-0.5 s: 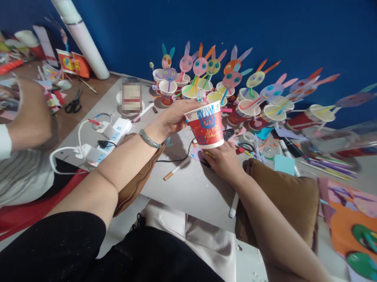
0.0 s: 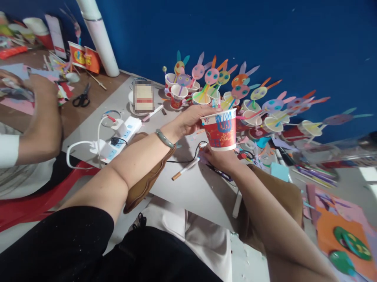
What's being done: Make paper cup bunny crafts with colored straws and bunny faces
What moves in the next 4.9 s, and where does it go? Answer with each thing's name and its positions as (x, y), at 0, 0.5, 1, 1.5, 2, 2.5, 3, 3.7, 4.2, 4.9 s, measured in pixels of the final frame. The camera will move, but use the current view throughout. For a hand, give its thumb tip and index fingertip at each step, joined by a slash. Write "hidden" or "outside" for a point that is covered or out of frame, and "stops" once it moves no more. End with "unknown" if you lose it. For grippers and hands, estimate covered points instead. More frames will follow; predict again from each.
red paper cup with straws: (220, 130) (220, 133) (213, 160) (215, 169) (213, 166) (215, 160) stops
purple paper bunny face with orange ears: (203, 156) (220, 152) (244, 147) (233, 151) (231, 151) (231, 141) (243, 135) (234, 137) stops
left hand: (222, 111)/(217, 113) (223, 112)/(221, 115) (231, 150)/(226, 148) (232, 165)/(224, 162) (229, 161)/(220, 159) (228, 150)/(224, 151) (227, 149)/(216, 148) (229, 152)/(220, 151) (227, 151)/(218, 151) (227, 149)/(216, 150)
right hand: (204, 151)/(203, 152) (210, 153)/(210, 149) (247, 142)/(252, 142) (238, 147)/(241, 141) (249, 139)/(253, 134) (238, 144)/(236, 147) (245, 140)/(246, 145) (237, 140)/(239, 146) (231, 141)/(236, 144) (233, 140)/(239, 141)

